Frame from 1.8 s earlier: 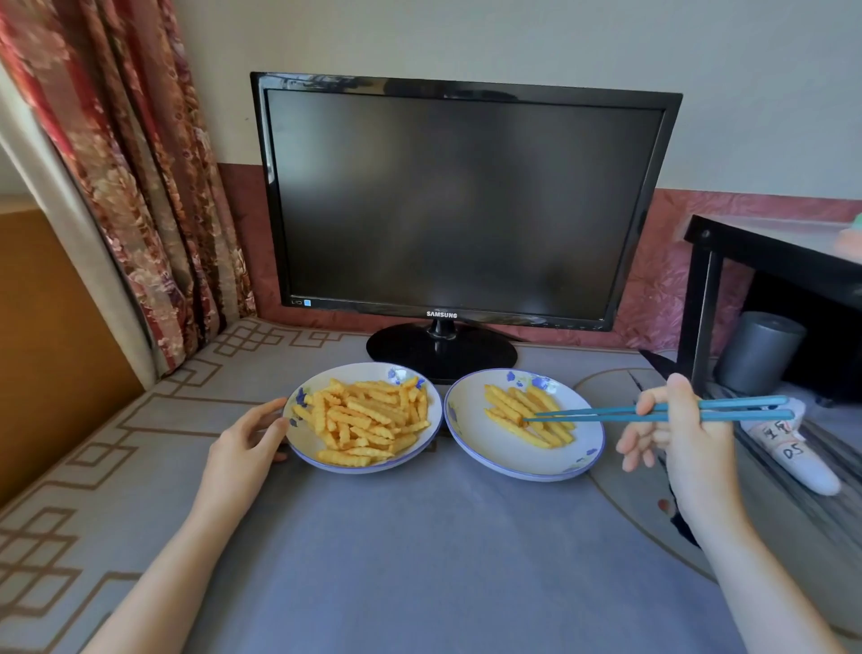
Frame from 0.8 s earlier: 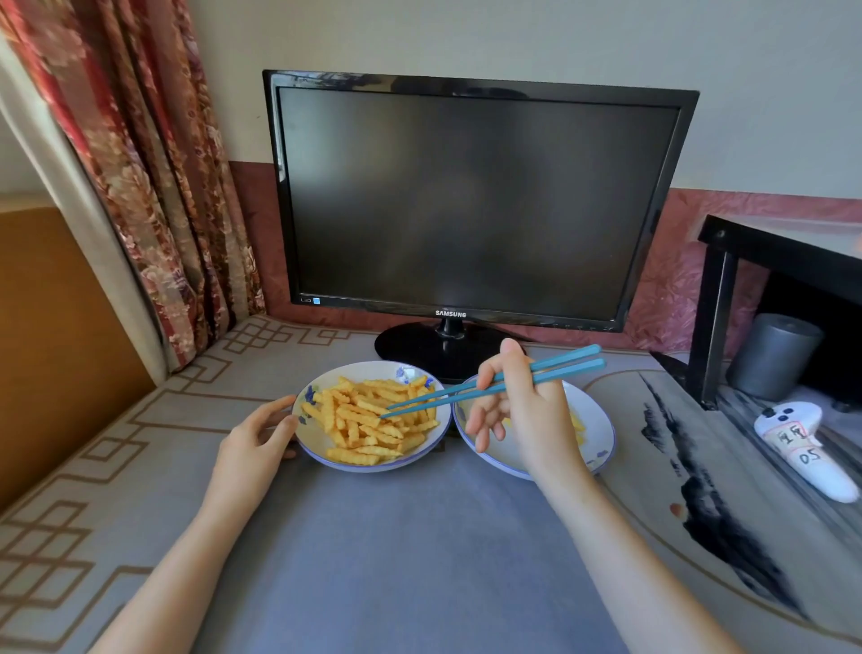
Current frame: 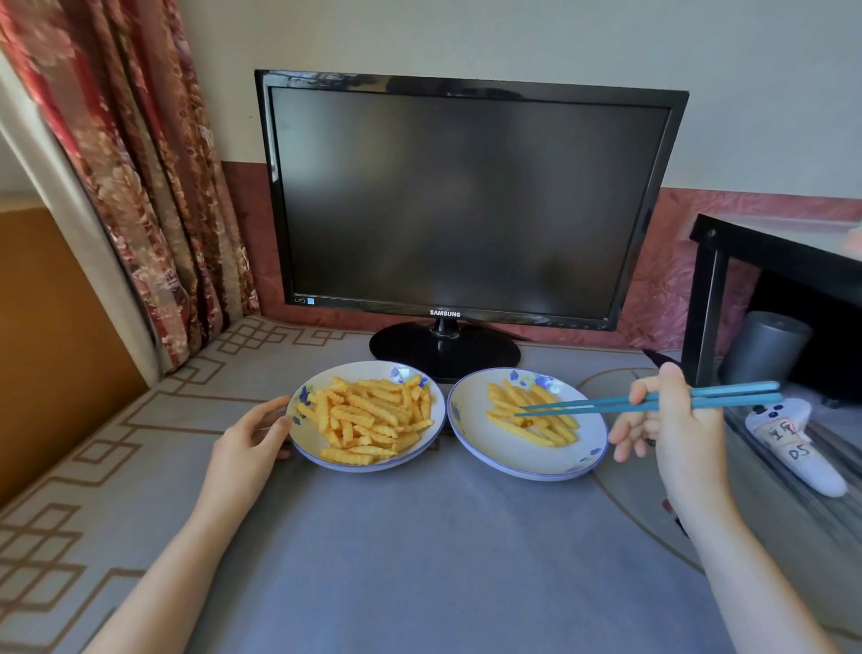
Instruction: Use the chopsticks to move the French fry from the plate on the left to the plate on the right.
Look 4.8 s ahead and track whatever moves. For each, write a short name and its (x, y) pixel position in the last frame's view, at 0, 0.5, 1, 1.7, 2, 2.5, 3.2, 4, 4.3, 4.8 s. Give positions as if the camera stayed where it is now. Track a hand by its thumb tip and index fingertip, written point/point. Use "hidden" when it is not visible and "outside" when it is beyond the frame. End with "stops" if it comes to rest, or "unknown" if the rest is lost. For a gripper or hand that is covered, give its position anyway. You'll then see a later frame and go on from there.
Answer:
blue chopsticks: (652, 402) (576, 385) (483, 384) (648, 394) (656, 404) (517, 386) (549, 387) (547, 380) (479, 383) (529, 378)
French fry: (512, 409) (489, 446) stops
French fry: hidden hidden (383, 409) (501, 388) hidden hidden hidden hidden hidden hidden
French fry: hidden hidden hidden hidden hidden (399, 407) (418, 390) hidden hidden hidden
French fry: hidden hidden hidden hidden hidden hidden hidden hidden (383, 403) (399, 388)
right hand: (667, 366)/(636, 403) (586, 347)/(559, 389) (490, 346)/(472, 396) (669, 358)/(631, 395) (670, 372)/(638, 406) (526, 348)/(502, 394) (563, 350)/(538, 396) (556, 342)/(530, 385) (486, 346)/(465, 389) (546, 342)/(521, 387)

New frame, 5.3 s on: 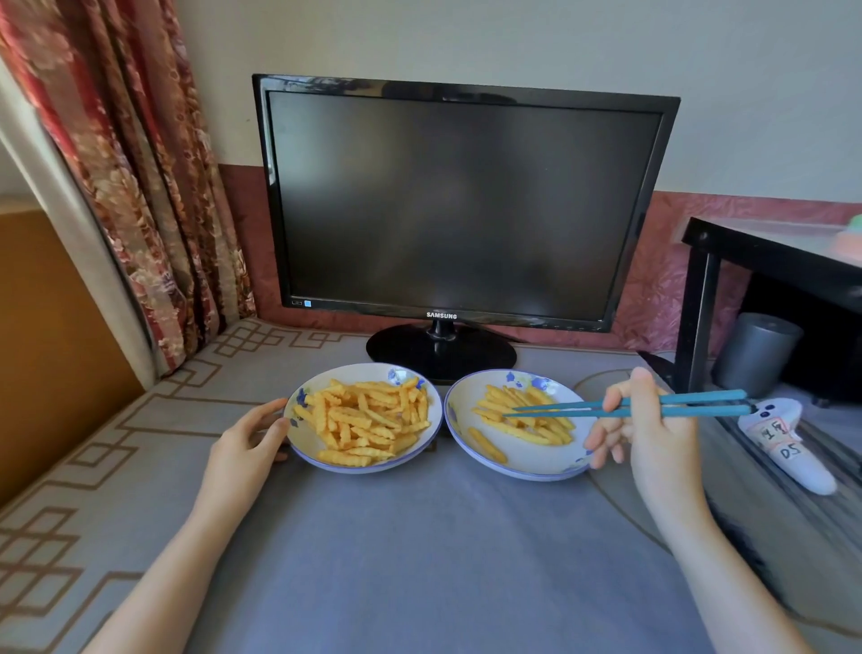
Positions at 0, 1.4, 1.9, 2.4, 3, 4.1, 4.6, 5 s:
blue chopsticks: (629, 407) (499, 400) (601, 397) (558, 384) (505, 396) (572, 394) (532, 393) (530, 398)
French fry: hidden (388, 416) (483, 409) (482, 409) hidden hidden hidden hidden
French fry: hidden hidden hidden hidden (391, 421) (490, 434) stops
right hand: (640, 371)/(613, 413) (508, 360)/(485, 409) (615, 359)/(589, 400) (562, 346)/(538, 391) (514, 355)/(493, 407) (582, 354)/(558, 401) (540, 351)/(518, 398) (541, 356)/(522, 407)

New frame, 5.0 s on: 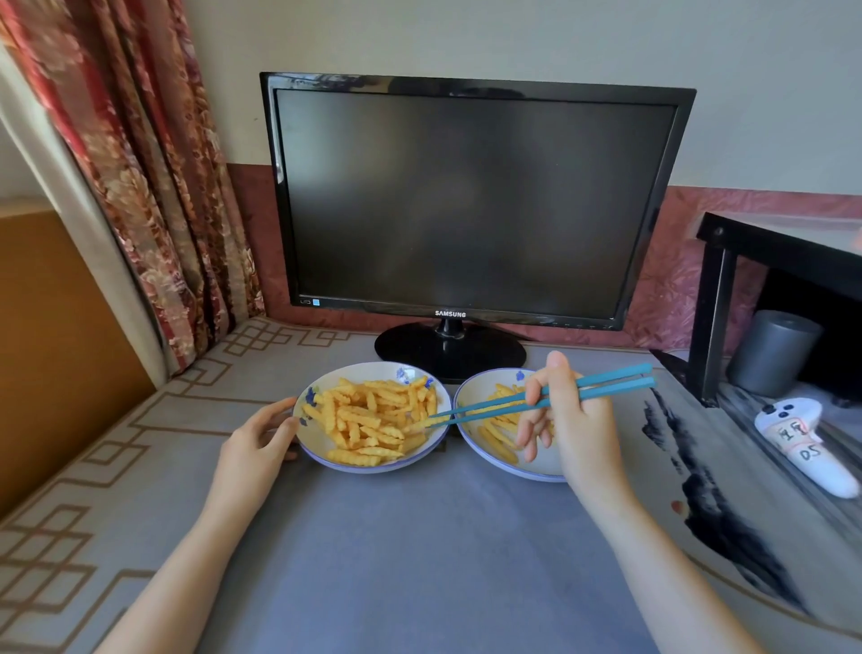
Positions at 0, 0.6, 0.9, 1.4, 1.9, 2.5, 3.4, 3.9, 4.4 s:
blue chopsticks: (541, 398) (641, 406) (615, 386) (506, 390) (500, 399) (635, 395) (489, 392) (483, 398) (637, 392)
French fry: (420, 425) (501, 426) hidden hidden hidden hidden hidden hidden hidden
French fry: hidden hidden hidden (400, 413) (405, 412) (499, 407) hidden hidden hidden
French fry: hidden hidden hidden hidden hidden hidden (395, 410) (396, 406) (506, 391)
right hand: (553, 355)/(533, 407) (651, 364)/(625, 408) (627, 344)/(598, 390) (516, 354)/(497, 399) (508, 362)/(485, 408) (648, 355)/(621, 400) (489, 353)/(472, 398) (482, 358)/(469, 407) (650, 354)/(618, 401)

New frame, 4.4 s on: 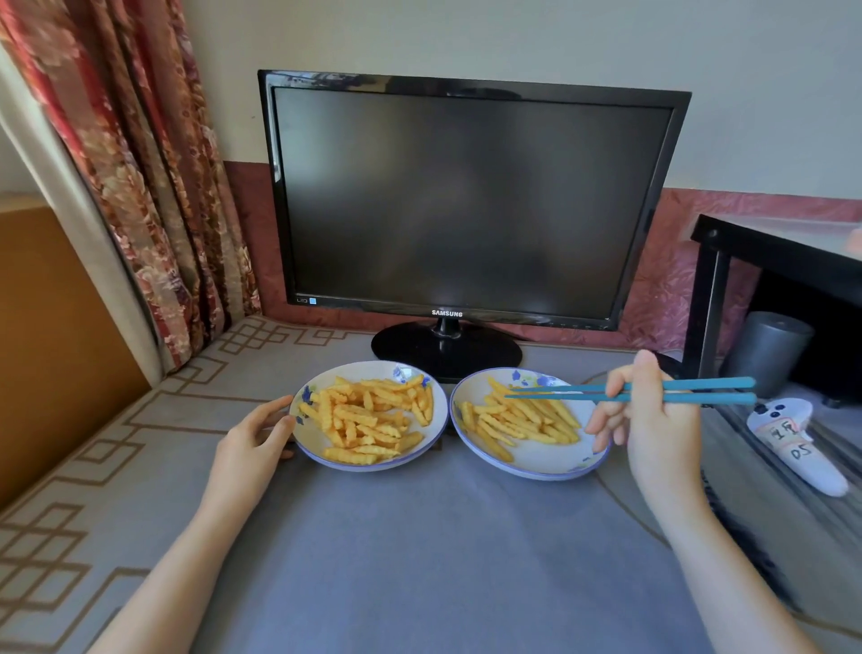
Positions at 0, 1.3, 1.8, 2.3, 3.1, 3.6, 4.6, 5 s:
blue chopsticks: (632, 391) (494, 367) (620, 388) (547, 373) (526, 374) (650, 376) (580, 384) (515, 366)
French fry: hidden (390, 400) (492, 409) hidden hidden hidden hidden hidden
French fry: hidden hidden hidden hidden (399, 396) (469, 374) (479, 390) hidden
right hand: (645, 354)/(613, 400) (506, 328)/(482, 374) (630, 350)/(606, 393) (553, 335)/(529, 379) (539, 335)/(515, 383) (669, 333)/(629, 379) (583, 345)/(557, 388) (524, 333)/(497, 372)

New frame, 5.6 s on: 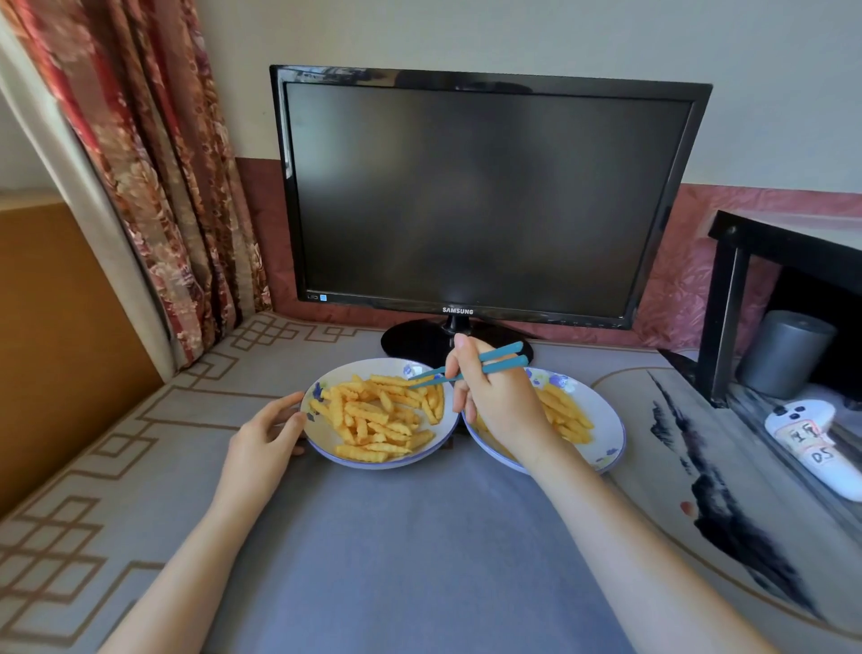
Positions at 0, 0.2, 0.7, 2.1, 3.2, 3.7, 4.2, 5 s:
blue chopsticks: (469, 369) (487, 364) (677, 384) (511, 379) (666, 376) (542, 380) (510, 393) (689, 396)
French fry: (396, 382) (399, 378) (541, 371) hidden (548, 389) hidden hidden hidden
French fry: hidden hidden (429, 395) (429, 392) (559, 398) hidden hidden hidden
French fry: hidden hidden (439, 403) (439, 403) (439, 403) (439, 403) (436, 404) (571, 398)
right hand: (463, 335)/(451, 379) (487, 328)/(470, 373) (693, 348)/(659, 385) (511, 342)/(496, 387) (677, 340)/(644, 375) (540, 345)/(522, 390) (511, 356)/(496, 404) (697, 358)/(665, 399)

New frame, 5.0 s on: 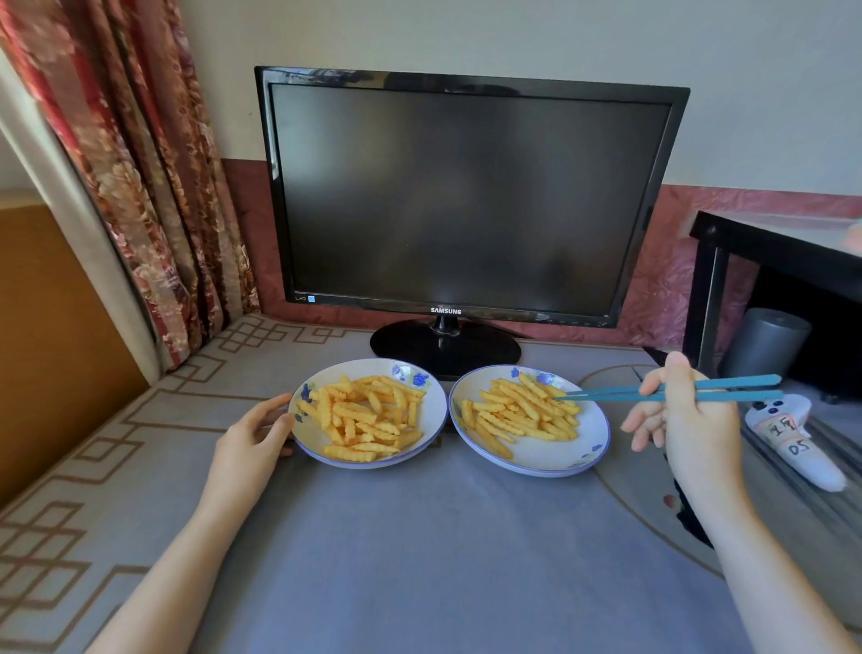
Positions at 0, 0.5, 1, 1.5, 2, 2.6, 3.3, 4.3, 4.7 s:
blue chopsticks: (669, 391) (567, 384) (490, 396) (590, 375) (690, 405) (526, 372) (491, 376) (686, 397) (524, 376)
French fry: (414, 411) (414, 411) (415, 410) (471, 372) (561, 406) hidden hidden hidden hidden
French fry: hidden hidden hidden hidden hidden (408, 395) (405, 395) (537, 389) hidden
right hand: (677, 354)/(647, 395) (569, 346)/(550, 388) (493, 358)/(479, 406) (597, 335)/(569, 382) (696, 366)/(665, 406) (532, 337)/(514, 380) (498, 341)/(478, 386) (688, 357)/(657, 400) (530, 334)/(514, 380)

